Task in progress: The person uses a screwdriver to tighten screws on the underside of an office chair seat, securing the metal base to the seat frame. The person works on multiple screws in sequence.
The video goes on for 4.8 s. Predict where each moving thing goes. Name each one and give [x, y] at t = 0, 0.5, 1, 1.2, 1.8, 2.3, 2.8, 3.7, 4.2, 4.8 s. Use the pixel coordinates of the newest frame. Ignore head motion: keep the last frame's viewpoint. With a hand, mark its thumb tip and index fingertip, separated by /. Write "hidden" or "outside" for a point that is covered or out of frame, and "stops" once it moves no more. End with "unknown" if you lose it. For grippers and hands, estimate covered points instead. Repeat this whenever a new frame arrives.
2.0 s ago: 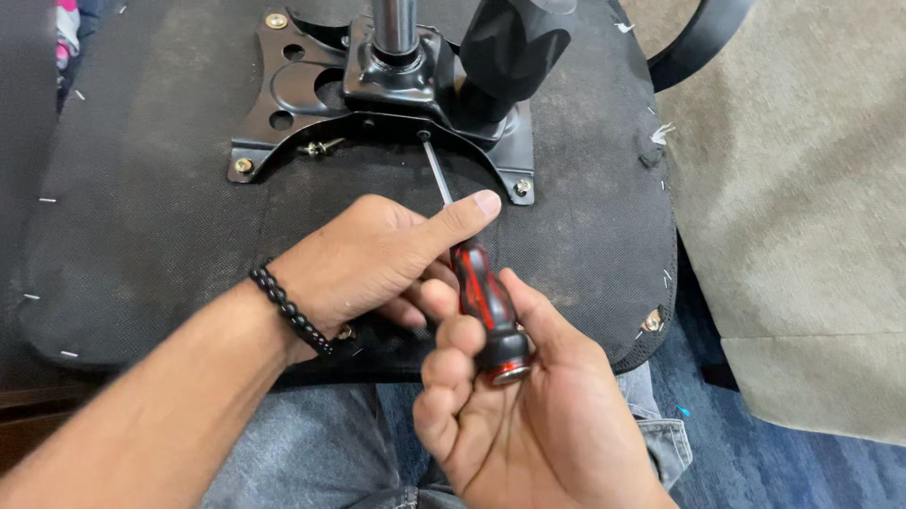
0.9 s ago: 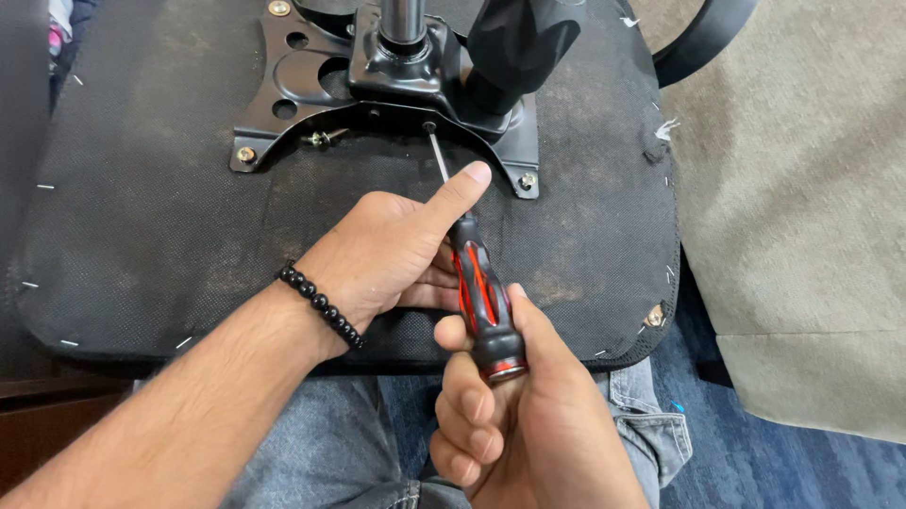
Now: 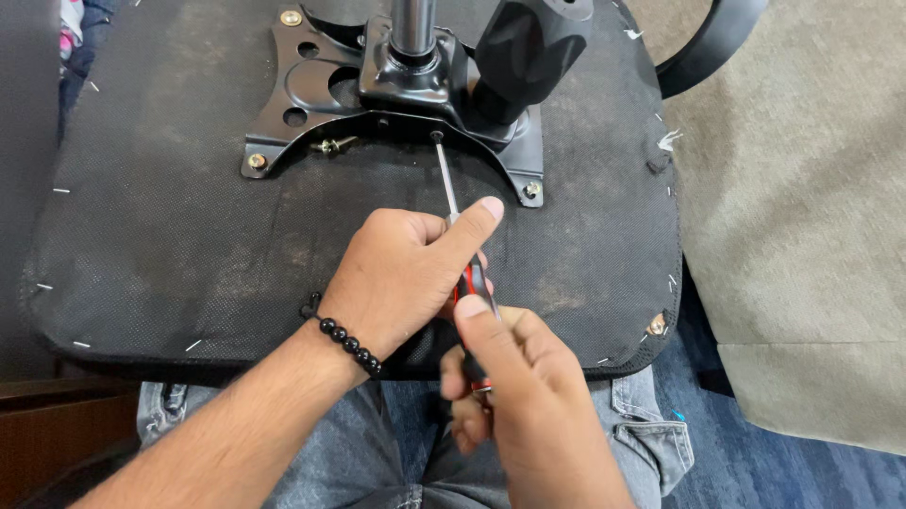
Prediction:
red and black screwdriver: [470, 283] [460, 281] [458, 278] [461, 279] [439, 290] [452, 285] [453, 289] [463, 284] [458, 283] [451, 279]
left hand: [489, 207]/[472, 276] [470, 179]/[442, 243] [453, 176]/[431, 239] [464, 182]/[432, 243] [490, 456]/[423, 193] [493, 426]/[410, 178] [493, 408]/[411, 176] [486, 409]/[410, 183] [484, 408]/[425, 203] [493, 404]/[438, 191]
right hand: [486, 302]/[455, 330] [469, 293]/[432, 347] [431, 286]/[446, 312] [434, 283]/[450, 321] [442, 268]/[424, 245] [469, 248]/[425, 272] [447, 257]/[431, 301] [473, 238]/[423, 292] [478, 246]/[420, 294] [484, 246]/[436, 298]

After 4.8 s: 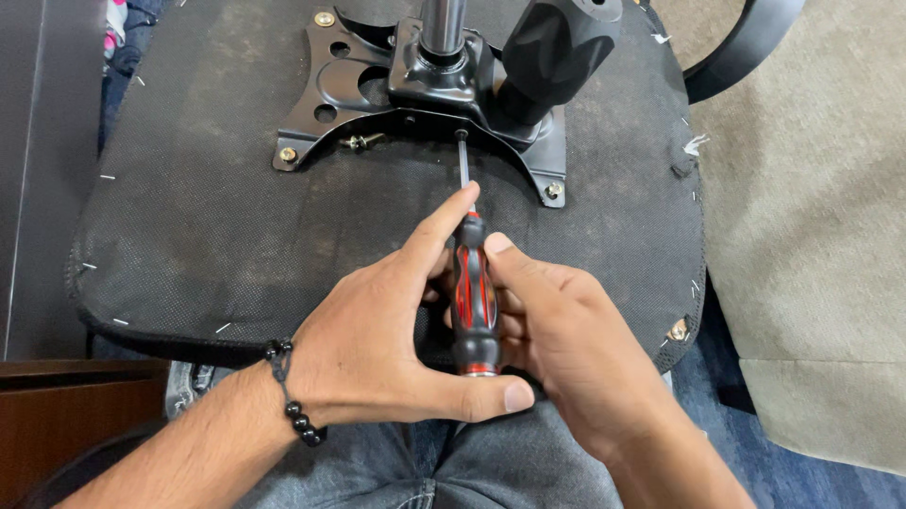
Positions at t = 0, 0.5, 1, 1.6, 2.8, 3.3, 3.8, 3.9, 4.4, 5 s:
left hand: [510, 397]/[463, 189] [512, 424]/[462, 189] [524, 417]/[448, 192] [522, 415]/[452, 192] [514, 398]/[458, 197] [516, 404]/[454, 188] [512, 402]/[456, 185] [502, 401]/[451, 199] [490, 382]/[456, 190] [502, 405]/[463, 197]
right hand: [507, 243]/[457, 293] [490, 260]/[455, 292] [469, 260]/[448, 301] [493, 251]/[456, 293] [505, 245]/[459, 280] [486, 249]/[439, 286] [497, 251]/[452, 296] [485, 251]/[482, 313] [500, 223]/[445, 261] [495, 226]/[456, 286]

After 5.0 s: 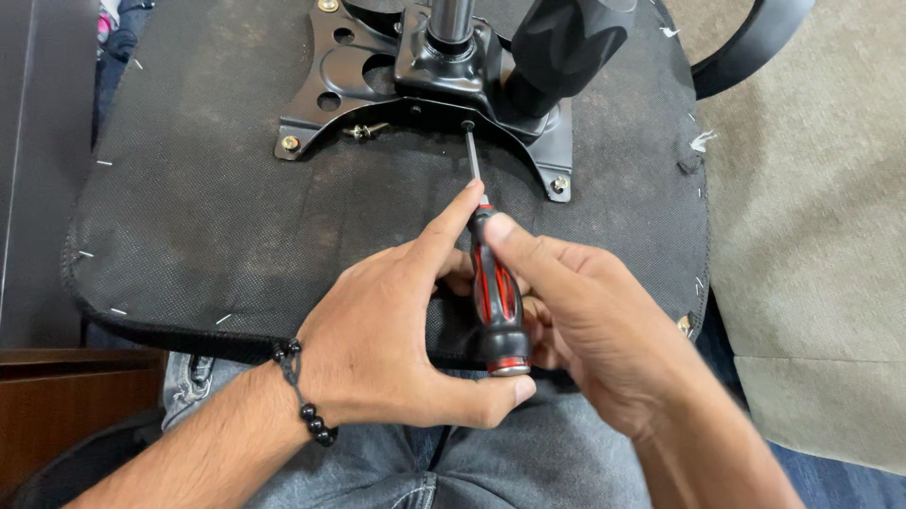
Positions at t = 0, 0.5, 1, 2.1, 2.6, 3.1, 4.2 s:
red and black screwdriver: [494, 269] [496, 271] [494, 250] [691, 246] [694, 151] [641, 30] [673, 112]
left hand: [509, 398]/[469, 187] [510, 393]/[472, 186] [498, 383]/[464, 184] [592, 204]/[587, 155] [586, 186]/[585, 168] [585, 172]/[570, 176] [595, 176]/[590, 158]
right hand: [502, 217]/[461, 278] [506, 223]/[460, 272] [518, 206]/[457, 230] [686, 279]/[724, 246] [712, 166]/[731, 134] [677, 41]/[703, 1] outside/[764, 45]

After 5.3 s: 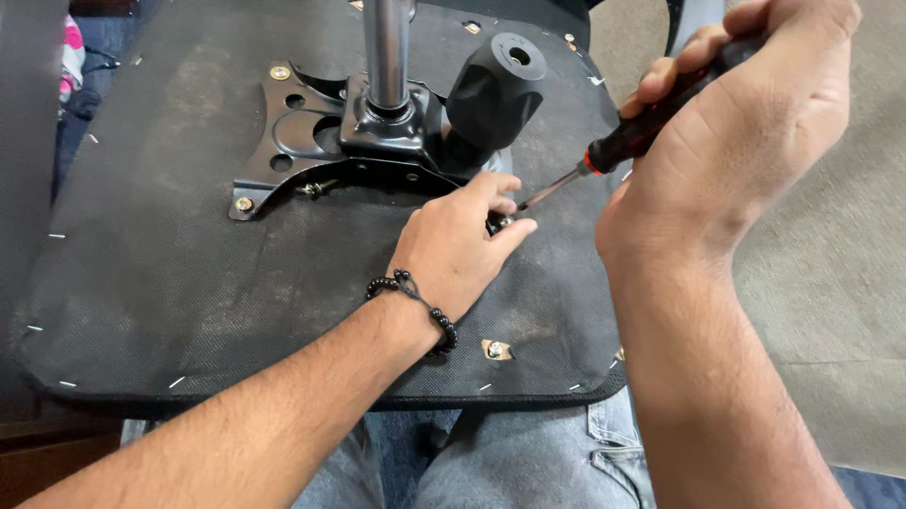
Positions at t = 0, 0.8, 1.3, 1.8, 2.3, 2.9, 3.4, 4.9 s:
red and black screwdriver: [634, 136] [605, 158] [548, 128] [561, 123] [567, 145] [588, 102] [581, 121] [554, 141]
left hand: [531, 226]/[513, 187] [529, 234]/[506, 189] [532, 206]/[526, 201] [538, 205]/[526, 205] [531, 212]/[523, 201] [529, 214]/[523, 201] [538, 210]/[528, 205] [545, 209]/[526, 202]
right hand: [822, 10]/[727, 47] [746, 54]/[681, 73] outside/[526, 52] outside/[575, 43] [651, 13]/[596, 102] [560, 107]/[574, 111] [539, 170]/[560, 161] [611, 36]/[560, 93]

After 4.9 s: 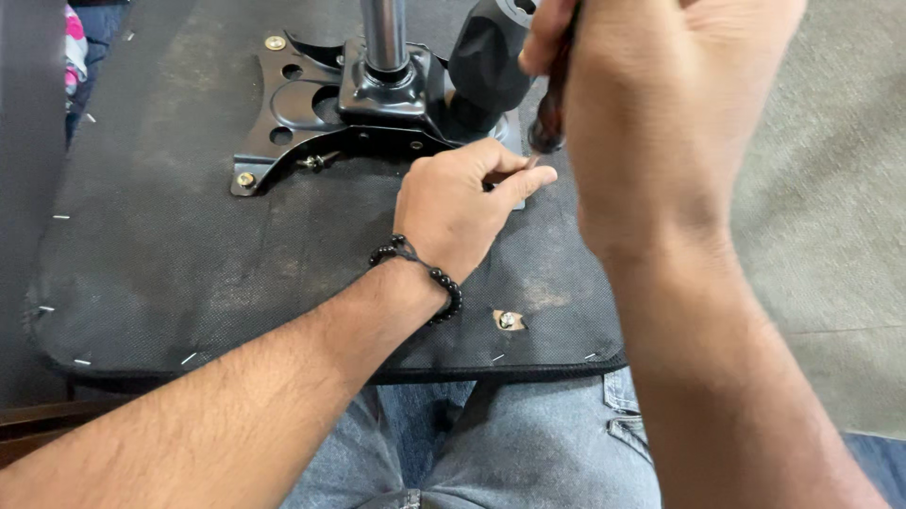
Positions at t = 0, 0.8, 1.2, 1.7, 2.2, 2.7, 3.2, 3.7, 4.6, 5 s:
red and black screwdriver: [555, 99] [529, 106] [554, 101] [591, 106] [552, 111] [561, 94] [589, 138] [562, 78] [587, 104] [562, 78]
left hand: [547, 175]/[528, 170] [535, 177]/[508, 179] [538, 193]/[533, 175] [547, 182]/[516, 185] [532, 188]/[528, 176] [534, 181]/[527, 168] [535, 186]/[540, 169] [537, 175]/[533, 169] [532, 186]/[530, 173] [532, 182]/[529, 174]
right hand: outside/[560, 38] outside/[550, 61] outside/[561, 55] outside/[636, 59] outside/[540, 106] outside/[554, 59] [601, 50]/[641, 68] outside/[548, 26] outside/[590, 47] outside/[598, 43]

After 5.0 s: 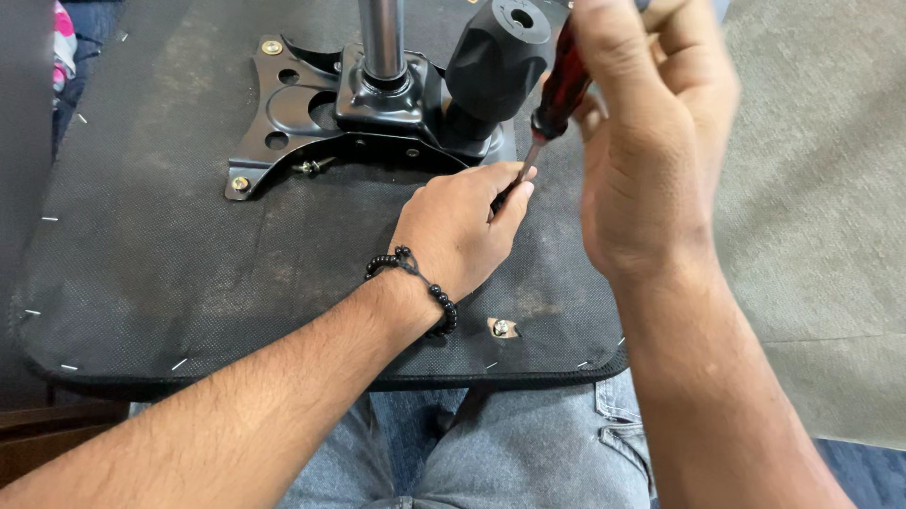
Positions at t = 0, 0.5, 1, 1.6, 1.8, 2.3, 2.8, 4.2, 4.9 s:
red and black screwdriver: [563, 85] [596, 87] [598, 88] [598, 88] [617, 106] [587, 84] [600, 126] [581, 114] [507, 100]
right hand: [616, 6]/[601, 51] outside/[632, 23] outside outside/[634, 9] outside/[658, 7] outside/[634, 1] outside/[654, 1] outside/[603, 30] [528, 24]/[509, 59]

